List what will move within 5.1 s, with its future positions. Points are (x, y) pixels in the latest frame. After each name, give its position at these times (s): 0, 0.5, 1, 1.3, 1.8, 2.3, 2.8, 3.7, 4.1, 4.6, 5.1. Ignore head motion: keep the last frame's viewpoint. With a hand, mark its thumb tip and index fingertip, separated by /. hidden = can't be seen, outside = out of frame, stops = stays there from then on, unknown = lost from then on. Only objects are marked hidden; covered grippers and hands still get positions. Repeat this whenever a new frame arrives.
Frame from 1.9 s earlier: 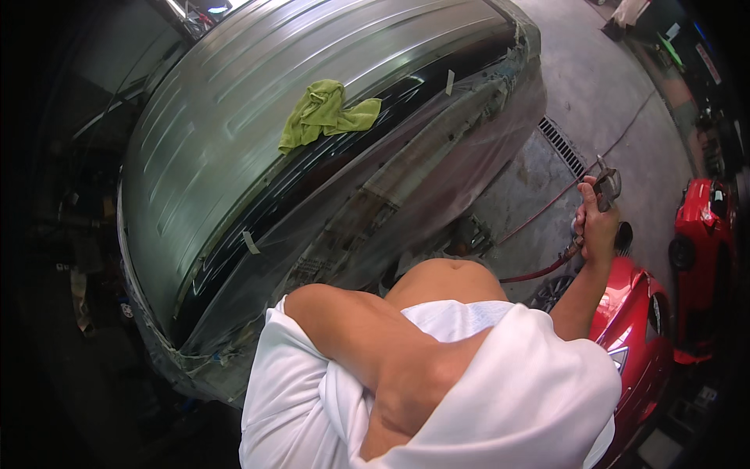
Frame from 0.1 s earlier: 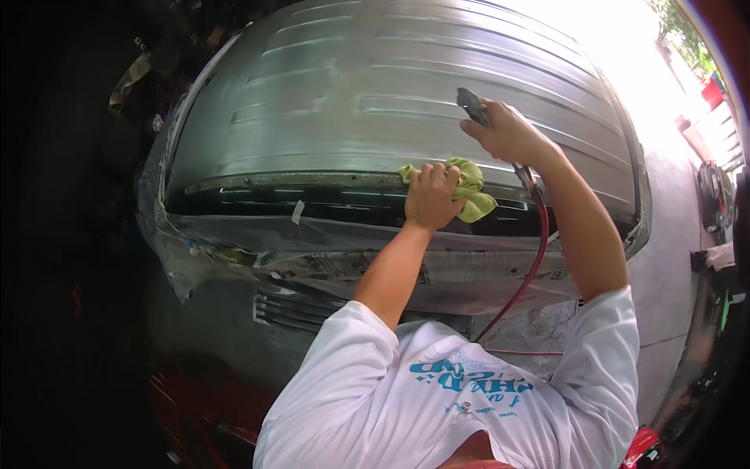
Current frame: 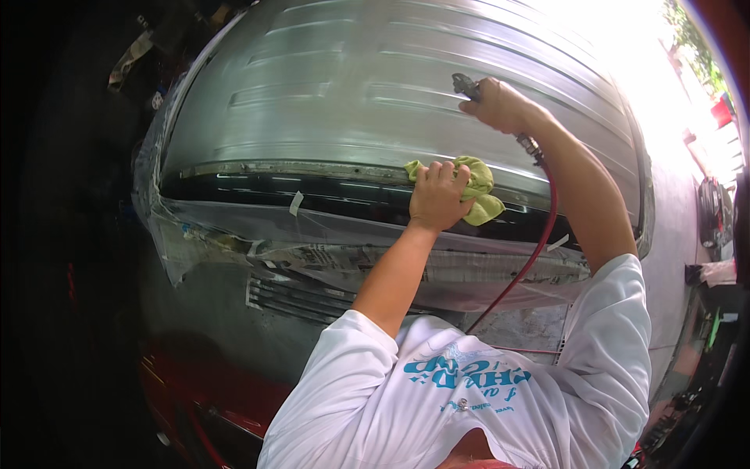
green cloth: (472, 188) (470, 191) (461, 196) (459, 198) (453, 201) (450, 195) (453, 194) (444, 191) (443, 187) (432, 173) (442, 172)
metal air gun with red hose: (469, 89) (431, 34) (410, 26) (442, 18) (465, 25) (550, 49) (618, 106) (561, 91) (586, 168) (562, 171) (532, 199)
left hand: (472, 199)/(464, 171) (466, 202)/(458, 172) (464, 203)/(455, 174) (461, 205)/(451, 178) (453, 208)/(447, 180) (445, 204)/(441, 177) (453, 202)/(438, 174) (439, 198)/(439, 171) (442, 194)/(441, 168) (435, 179)/(426, 153) (443, 181)/(445, 150)
right hand: (462, 104)/(486, 109) (435, 48)/(439, 44) (416, 39)/(416, 35) (442, 31)/(444, 27) (467, 37)/(466, 35) (552, 58)/(550, 56) (614, 118)/(615, 120) (564, 116)/(557, 106) (592, 185)/(594, 176) (565, 199)/(571, 185) (529, 228)/(539, 213)

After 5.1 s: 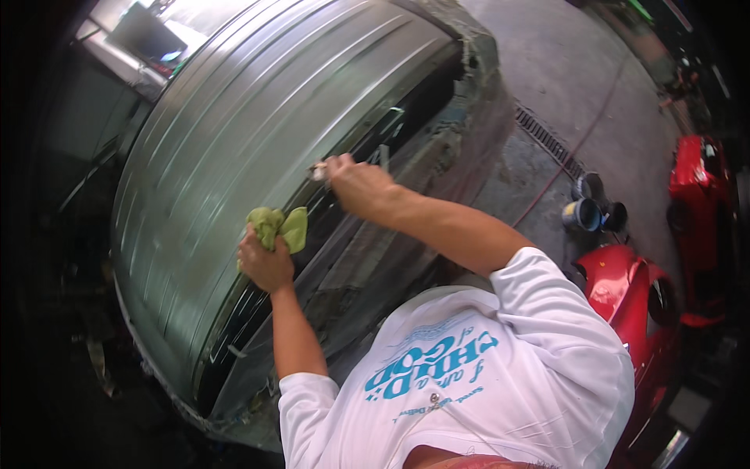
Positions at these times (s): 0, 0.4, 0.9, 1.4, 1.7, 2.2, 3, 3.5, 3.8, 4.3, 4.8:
green cloth: (275, 227) (274, 234) (312, 177) (326, 143) (326, 146) (327, 146) (314, 153) (320, 149) (326, 149) (329, 151) (333, 155)
metal air gun with red hose: (320, 172) (366, 139) (407, 89) (442, 62) (441, 61) (441, 55) (436, 44) (445, 59) (458, 36) (423, 9) outside
left hand: (275, 238)/(248, 225) (274, 244)/(251, 233) (314, 185)/(295, 168) (337, 155)/(315, 141) (338, 158)/(316, 143) (337, 159)/(316, 143) (320, 162)/(298, 151) (329, 161)/(307, 148) (335, 160)/(314, 146) (340, 162)/(318, 146) (346, 165)/(322, 150)
right hand: (346, 189)/(339, 169) (388, 152)/(384, 139) (422, 106)/(421, 93) (450, 73)/(450, 68) (448, 76)/(451, 66) (449, 69)/(451, 61) (438, 62)/(442, 54) (449, 68)/(453, 68) (449, 40)/(455, 49) (416, 16)/(421, 18) outside

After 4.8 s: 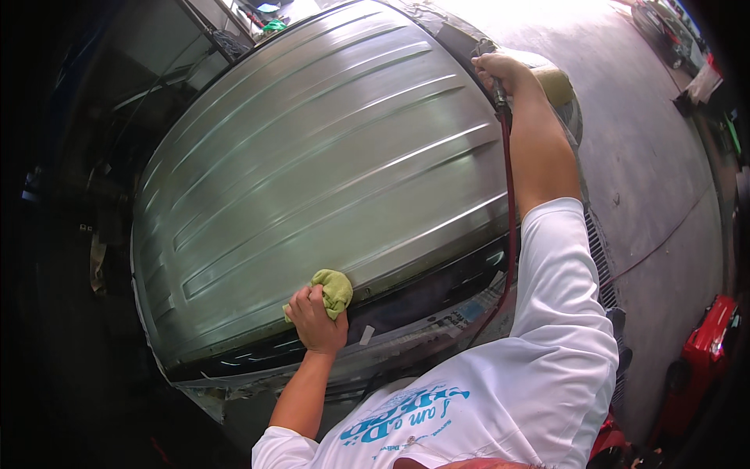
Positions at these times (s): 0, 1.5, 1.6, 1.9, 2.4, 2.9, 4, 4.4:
green cloth: (330, 292) (333, 298) (332, 298) (332, 296) (332, 293) (331, 292) (321, 284) (367, 231)
metal air gun with red hose: (485, 53) (443, 32) (451, 35) (464, 50) (479, 66) (483, 59) (533, 291) (543, 395)
left hand: (340, 304)/(320, 285) (344, 313)/(322, 293) (343, 311)/(322, 292) (343, 309)/(321, 290) (344, 306)/(320, 287) (343, 304)/(321, 286) (326, 290)/(303, 274) (387, 243)/(381, 210)
right hand: (470, 56)/(475, 65) (442, 42)/(451, 44) (453, 53)/(460, 52) (468, 65)/(475, 64) (492, 86)/(498, 87) (483, 78)/(496, 82) (511, 312)/(514, 293) (523, 399)/(530, 384)

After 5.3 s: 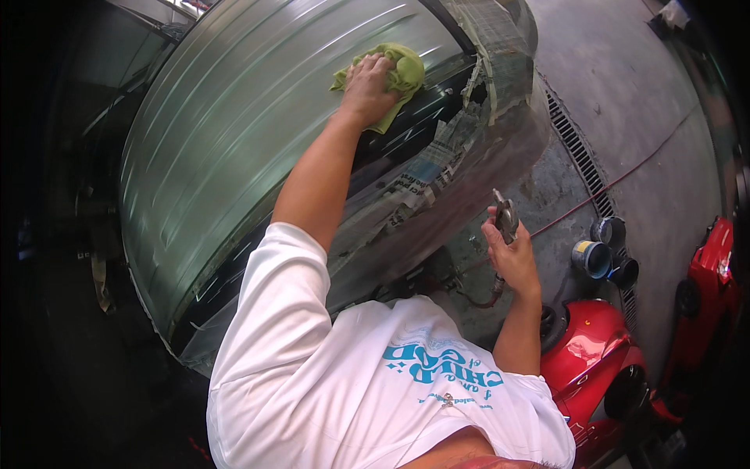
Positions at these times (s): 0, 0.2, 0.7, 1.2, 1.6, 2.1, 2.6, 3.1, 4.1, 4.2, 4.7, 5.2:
green cloth: (390, 76) (350, 106) (232, 228) (241, 222) (240, 218) (236, 218) (235, 217) (234, 215) (205, 233) stops
metal air gun with red hose: (505, 218) (512, 156) (447, 81) (412, 93) (332, 139) (292, 170) (293, 172) (257, 220) (243, 227) (248, 222) (283, 193) (300, 180)
left hand: (396, 93)/(392, 64) (338, 107)/(331, 90) (226, 245)/(211, 245) (249, 235)/(230, 233) (253, 231)/(232, 230) (254, 229)/(233, 229) (252, 227)/(231, 226) (256, 225)/(232, 227) (223, 238)/(205, 238) stops
right hand: (488, 221)/(490, 210) (490, 160)/(496, 158) (437, 97)/(450, 103) (407, 111)/(424, 119) (335, 160)/(352, 158) (300, 192)/(316, 186) (303, 187)/(322, 183) (270, 230)/(277, 216) (259, 246)/(262, 229) (263, 240)/(267, 225) (298, 214)/(300, 195) (315, 202)/(318, 184)

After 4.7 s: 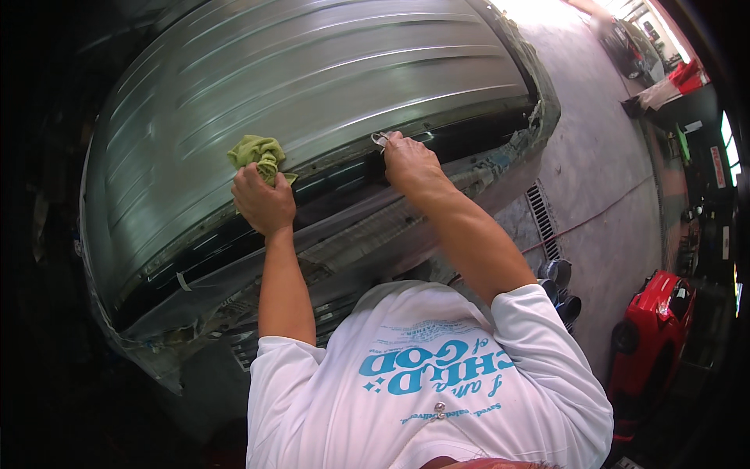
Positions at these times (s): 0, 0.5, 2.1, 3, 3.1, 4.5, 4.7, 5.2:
green cloth: (259, 156) (257, 158) (247, 168) (244, 173) (243, 173) (249, 163) (355, 112) (482, 116)
metal air gun with red hose: (382, 142) (403, 137) (491, 109) (511, 103) (510, 104) (499, 136) (497, 150) (527, 187)
left hand: (274, 174)/(255, 165) (270, 177)/(251, 169) (255, 189)/(239, 179) (252, 193)/(236, 184) (251, 194)/(235, 185) (257, 179)/(232, 163) (355, 129)/(345, 104) (493, 109)/(484, 93)
right hand: (394, 165)/(399, 149) (412, 159)/(418, 145) (493, 125)/(497, 121) (513, 116)/(516, 115) (513, 117)/(516, 115) (498, 146)/(505, 145) (496, 160)/(502, 159) (526, 191)/(529, 193)

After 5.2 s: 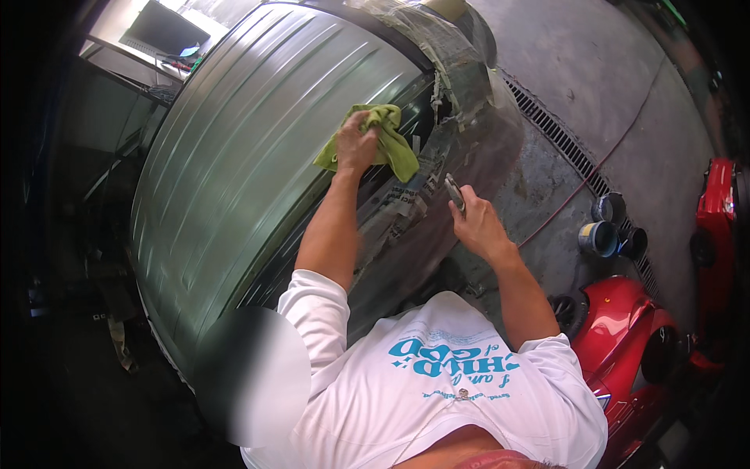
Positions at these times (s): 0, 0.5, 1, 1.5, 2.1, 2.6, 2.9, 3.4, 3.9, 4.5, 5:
green cloth: (377, 138) (411, 93) (405, 71) (417, 105) (328, 106) (377, 81) (355, 123) (232, 271) (243, 257) (289, 346) (277, 333)
metal air gun with red hose: (455, 195) (468, 206) (463, 226) (485, 228) (499, 233) (485, 238) (480, 233) (413, 245) (410, 242) (441, 239) (450, 234)
left hand: (382, 125)/(369, 110) (398, 75)/(401, 62) (401, 64)/(393, 58) (427, 110)/(414, 94) (298, 103)/(298, 97) (418, 80)/(411, 68) (350, 114)/(344, 99) (230, 272)/(217, 263) (238, 264)/(228, 251) (269, 349)/(266, 327) (254, 329)/(255, 316)
right hand: (453, 203)/(462, 200) (465, 211)/(474, 211) (457, 233)/(465, 231) (476, 235)/(486, 236) (487, 237)/(494, 239) (470, 244)/(478, 246) (465, 242)/(476, 246) (404, 256)/(416, 260) (398, 253)/(408, 246) (421, 248)/(432, 235) (426, 239)/(437, 228)

